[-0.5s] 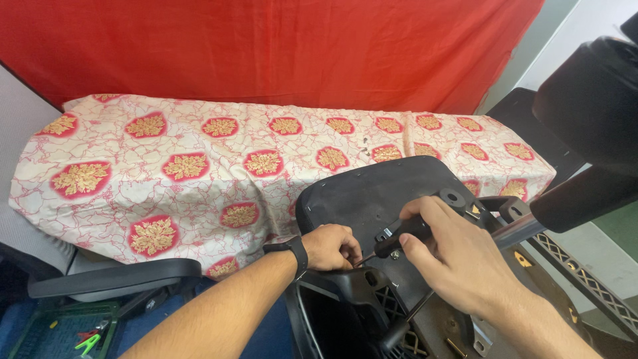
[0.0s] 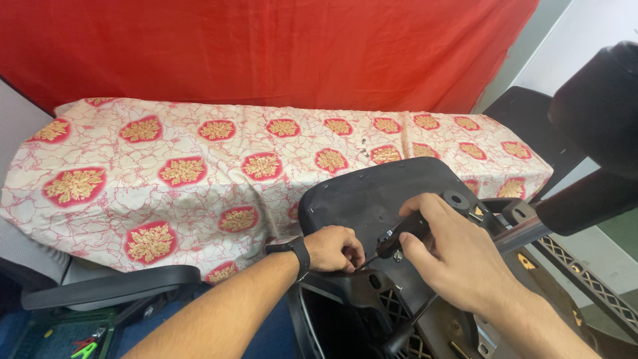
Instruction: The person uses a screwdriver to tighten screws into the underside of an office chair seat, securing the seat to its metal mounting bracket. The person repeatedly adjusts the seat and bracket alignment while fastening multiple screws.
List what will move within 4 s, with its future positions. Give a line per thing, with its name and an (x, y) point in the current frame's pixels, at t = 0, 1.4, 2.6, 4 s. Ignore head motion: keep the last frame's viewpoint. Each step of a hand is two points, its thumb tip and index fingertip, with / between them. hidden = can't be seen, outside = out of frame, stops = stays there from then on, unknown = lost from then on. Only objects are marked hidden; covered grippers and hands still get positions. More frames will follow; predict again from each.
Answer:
right hand: (398, 232)/(403, 210) (390, 229)/(406, 209) (393, 251)/(402, 226) (405, 231)/(418, 221)

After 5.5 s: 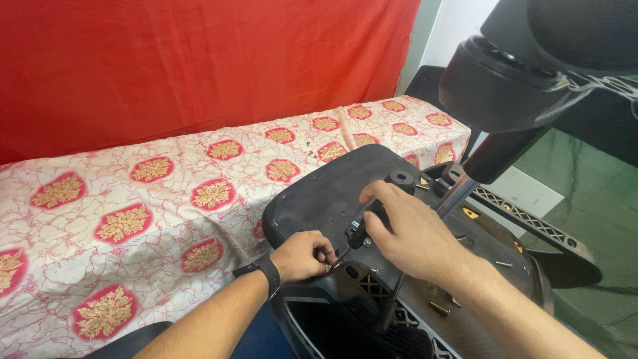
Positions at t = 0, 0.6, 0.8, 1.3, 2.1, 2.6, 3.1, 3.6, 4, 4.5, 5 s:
black-handled screwdriver: (358, 231) (360, 230) (359, 232) (360, 235) (350, 231) (365, 242) (371, 255) (384, 260) (383, 267) (381, 263) (381, 260)
brass screw: (331, 266) (330, 265) (327, 266) (326, 265) (332, 265) (335, 272) (338, 282) (348, 291) stops
black office chair: (404, 247) (404, 247) (404, 247) (404, 247) (384, 246) (380, 251) (385, 258) (397, 264) stops
left hand: (325, 273)/(330, 266) (323, 270)/(329, 264) (323, 270)/(329, 264) (320, 269)/(326, 263) (325, 267)/(330, 260) (328, 274)/(331, 264) (333, 283)/(333, 277) (345, 295)/(343, 285) (345, 295)/(344, 287) (348, 294)/(336, 289) (349, 296)/(335, 291)
right hand: (363, 213)/(362, 195) (355, 214)/(364, 201) (359, 214)/(370, 205) (362, 220)/(370, 207) (350, 212)/(372, 217) (377, 219)/(395, 227) (379, 234)/(396, 236) (394, 242)/(403, 237) (383, 251)/(399, 249) (378, 244)/(402, 244) (382, 240)/(401, 239)

